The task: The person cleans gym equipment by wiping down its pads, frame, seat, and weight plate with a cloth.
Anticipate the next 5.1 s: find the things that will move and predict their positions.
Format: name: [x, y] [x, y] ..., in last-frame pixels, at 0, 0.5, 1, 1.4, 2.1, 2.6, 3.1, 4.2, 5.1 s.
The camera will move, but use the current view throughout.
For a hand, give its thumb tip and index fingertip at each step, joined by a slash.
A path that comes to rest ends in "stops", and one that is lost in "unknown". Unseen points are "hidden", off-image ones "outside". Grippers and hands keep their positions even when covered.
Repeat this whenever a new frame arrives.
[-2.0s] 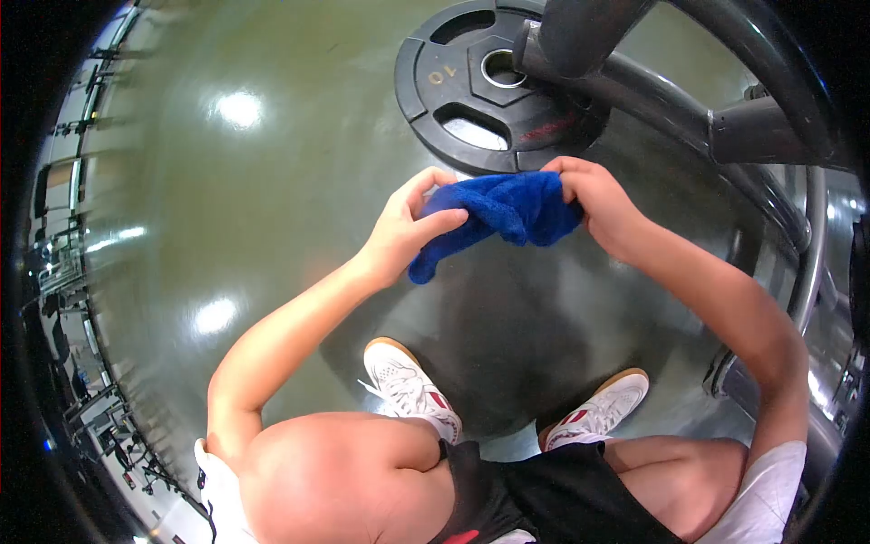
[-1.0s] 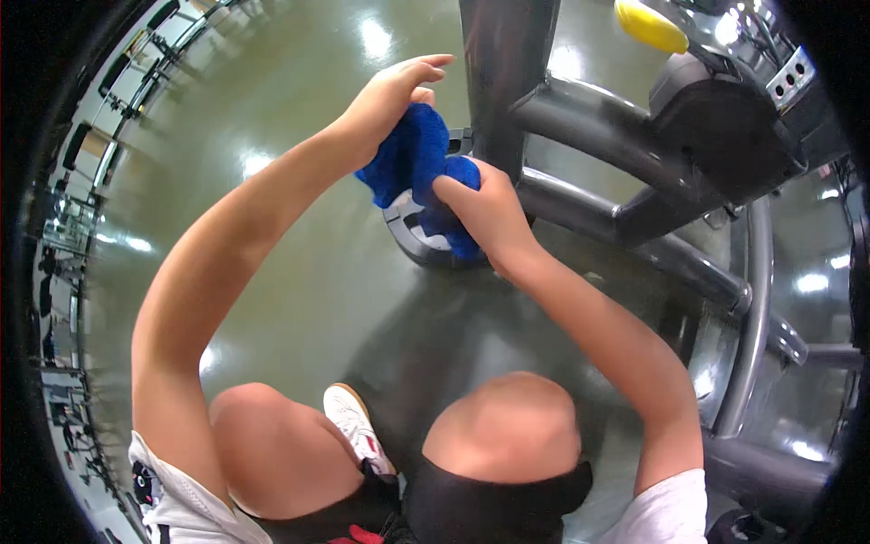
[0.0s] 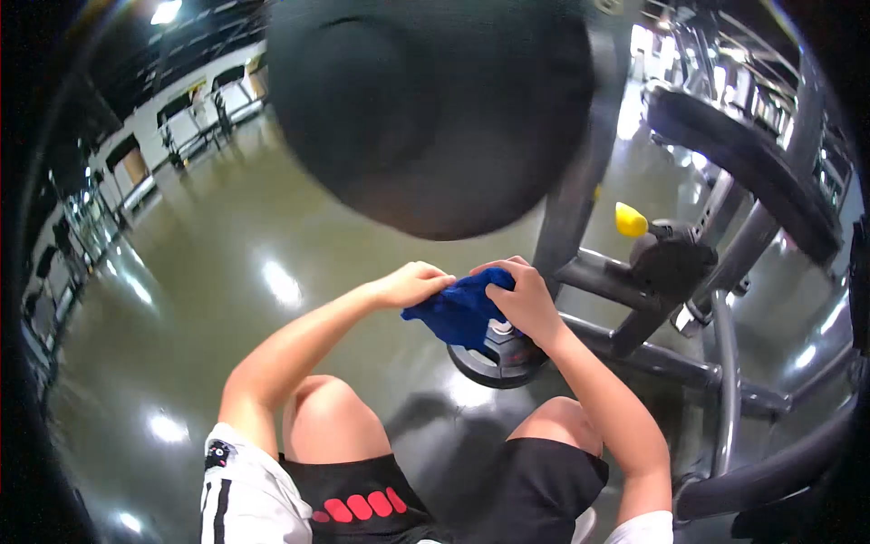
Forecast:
blue cloth: [462, 307] [372, 274] [344, 260] [347, 244] [342, 244] [405, 213] [456, 308] [494, 311] [504, 311]
left hand: [454, 278]/[450, 291] [364, 246]/[378, 262] [337, 258]/[343, 262] [317, 242]/[318, 241] [323, 229]/[320, 230] [400, 230]/[403, 223] [448, 280]/[452, 284] [501, 272]/[505, 277] [489, 288]/[491, 293]
right hand: [493, 288]/[477, 272] [381, 241]/[373, 237] [361, 248]/[353, 237] [381, 232]/[383, 231] [359, 235]/[357, 242] [408, 212]/[418, 219] [468, 304]/[474, 304] [489, 312]/[508, 308] [493, 326]/[502, 301]

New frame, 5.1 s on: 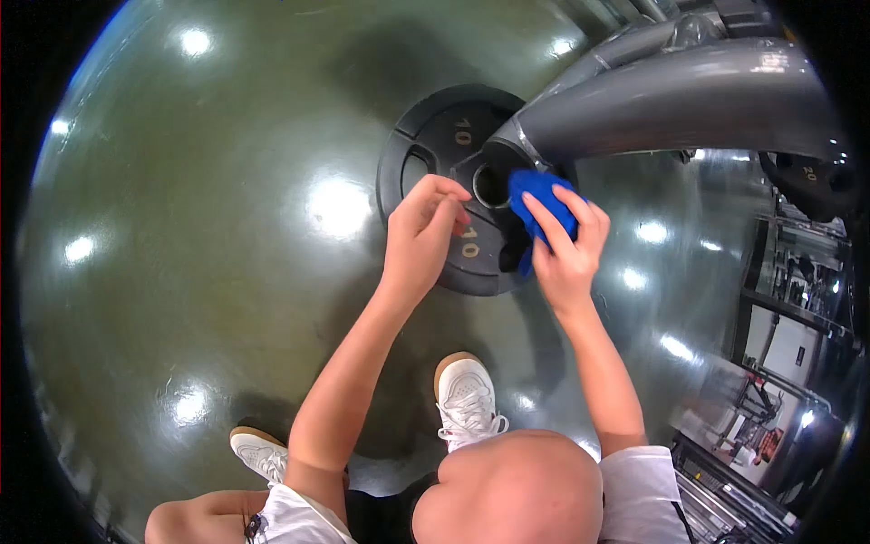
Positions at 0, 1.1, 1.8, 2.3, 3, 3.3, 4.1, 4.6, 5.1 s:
blue cloth: [541, 201] [494, 140] [574, 213] [515, 229] [492, 234] [495, 235] [673, 145] [523, 179] [510, 138]
left hand: [452, 197]/[466, 198] [475, 215]/[488, 217] [476, 229]/[486, 231] [486, 237]/[493, 235] unknown
right hand: [547, 233]/[530, 198] [505, 177]/[484, 134] [592, 203]/[591, 186] [533, 242]/[530, 198] [510, 239]/[504, 202] [515, 241]/[509, 204] [629, 168]/[655, 129] [527, 217]/[523, 171] [628, 220]/[627, 183]

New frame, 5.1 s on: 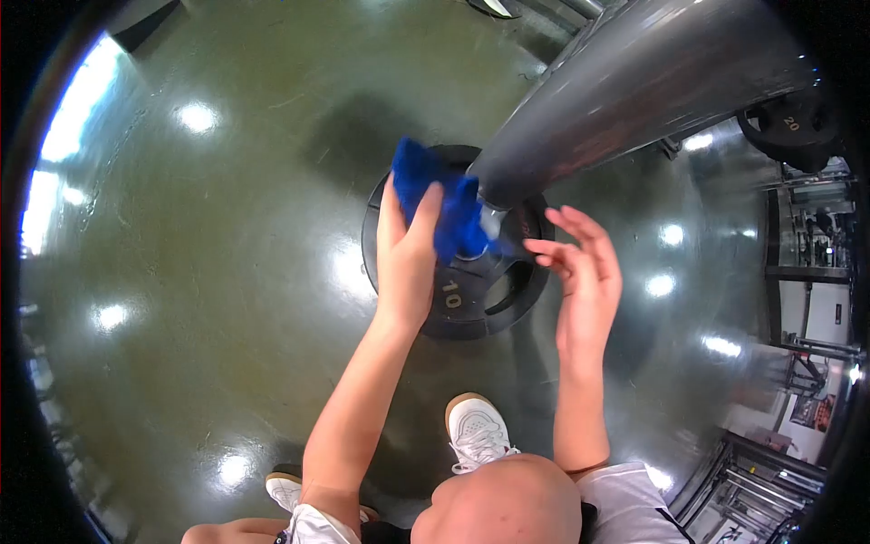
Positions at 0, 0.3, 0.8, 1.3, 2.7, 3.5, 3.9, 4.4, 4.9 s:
blue cloth: [442, 201] [469, 172] [419, 209] [458, 167] [390, 274] [420, 249] [459, 346] [379, 332] [430, 358]
left hand: [432, 187]/[421, 163] [471, 194]/[463, 159] [411, 221]/[409, 192] [436, 185]/[444, 165] [385, 277]/[378, 260] [415, 286]/[426, 242] [444, 335]/[453, 321] [389, 326]/[387, 320] [434, 348]/[445, 331]
right hand: [570, 246]/[565, 210] [562, 251]/[554, 233] [554, 248]/[542, 238] [506, 243]/[491, 237] [494, 255]/[480, 249] [505, 261]/[492, 255] [526, 269]/[515, 262] [536, 283]/[524, 275] [453, 366]/[444, 325]

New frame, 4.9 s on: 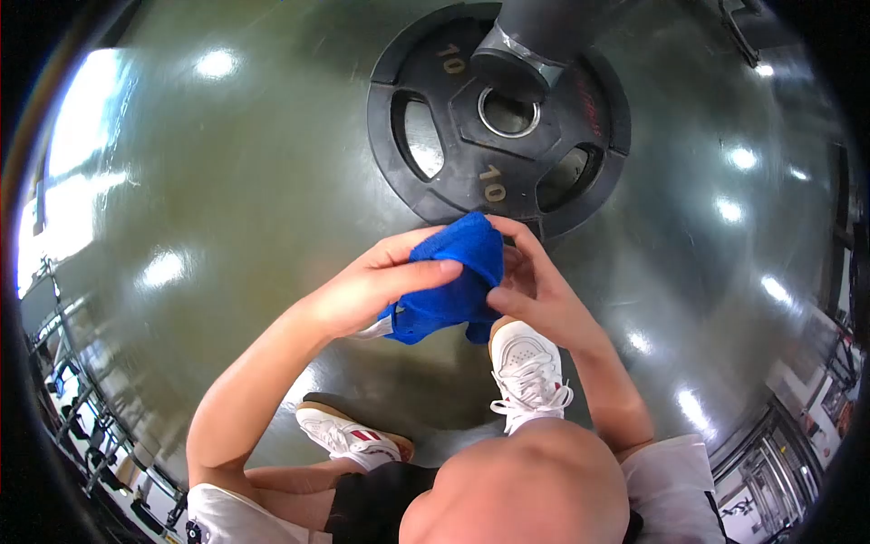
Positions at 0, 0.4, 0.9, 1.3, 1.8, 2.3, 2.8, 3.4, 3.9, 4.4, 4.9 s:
blue cloth: [451, 280] [444, 292] [398, 195] [428, 197] [433, 216] [463, 205] [413, 199] [503, 228] [578, 261] [546, 284] [540, 262]
left hand: [451, 267]/[476, 239] [425, 278]/[420, 270] [380, 143]/[398, 144] [398, 174]/[393, 164] [388, 177]/[389, 175] [362, 163]/[359, 164] [369, 186]/[366, 184] [460, 250]/[459, 233] [522, 322]/[534, 283] [519, 337]/[532, 310] [523, 361]/[527, 339]
right hand: [484, 292]/[475, 230] [471, 298]/[471, 252] [422, 251]/[437, 164] [448, 241]/[452, 196] [465, 238]/[488, 203] [550, 213]/[574, 192] [437, 243]/[428, 197] [540, 234]/[533, 206] [619, 251]/[613, 224] [565, 269]/[559, 243] [582, 246]/[572, 206]

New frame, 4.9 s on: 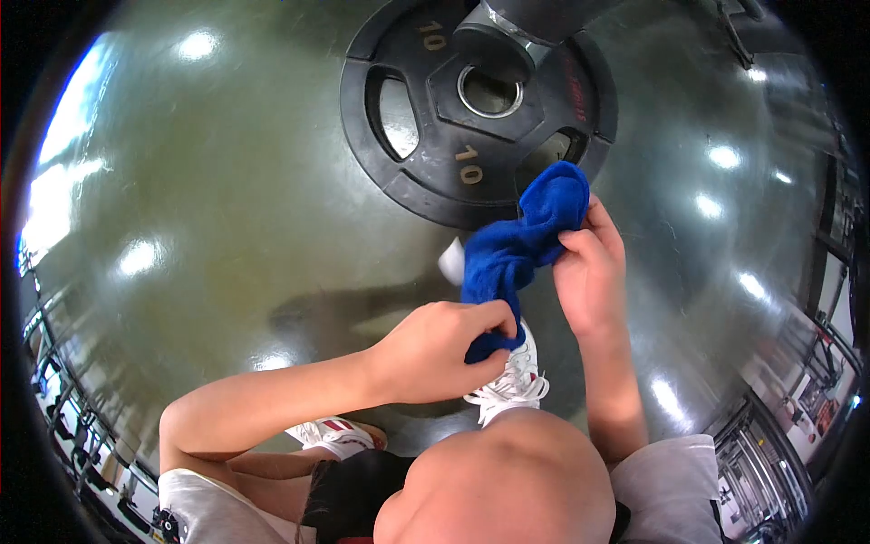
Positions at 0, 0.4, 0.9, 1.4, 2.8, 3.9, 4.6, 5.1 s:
blue cloth: [517, 248] [581, 256] [534, 292] [493, 291] [429, 148] [439, 148] [514, 322] [558, 247]
left hand: [497, 352]/[502, 328] [447, 313]/[446, 296] [417, 327]/[416, 310] [406, 287]/[402, 267] [398, 158]/[405, 119] [407, 166]/[410, 129] [487, 322]/[511, 296] [499, 367]/[540, 324]
right hand: [562, 232]/[552, 190] [681, 223]/[688, 213] [648, 259]/[663, 231] [582, 341]/[589, 312] [468, 183]/[436, 152] [483, 174]/[464, 140] [533, 311]/[512, 307] [564, 245]/[587, 218]

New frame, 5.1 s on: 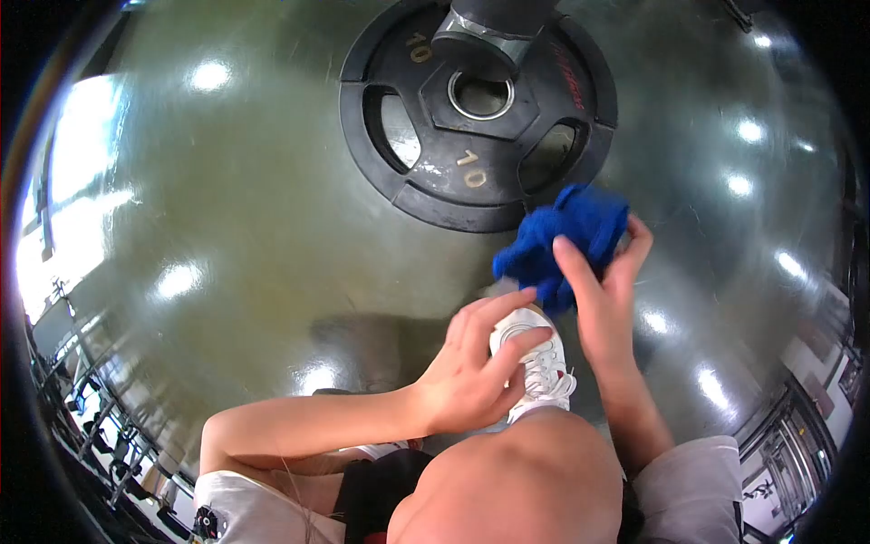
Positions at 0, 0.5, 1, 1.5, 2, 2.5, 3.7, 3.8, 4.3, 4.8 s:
blue cloth: [560, 242] [498, 200] [506, 193] [470, 192] [489, 148] [498, 159] [590, 84] [555, 81] [533, 182] [558, 125]
left hand: [512, 365]/[546, 321] [494, 341]/[505, 326] [501, 335]/[510, 319] [489, 326]/[500, 316] [492, 322]/[502, 316] [488, 316]/[495, 312] [442, 210]/[450, 205] [443, 209]/[450, 207] [449, 215]/[457, 215] [449, 215]/[459, 215]
right hand: [563, 240]/[589, 209] [517, 225]/[499, 190] [501, 206]/[506, 173] [472, 212]/[474, 207] [477, 163]/[484, 134] [487, 159]/[493, 141] [579, 80]/[583, 47] [546, 86]/[546, 53] [542, 185]/[538, 151] [546, 147]/[548, 119]

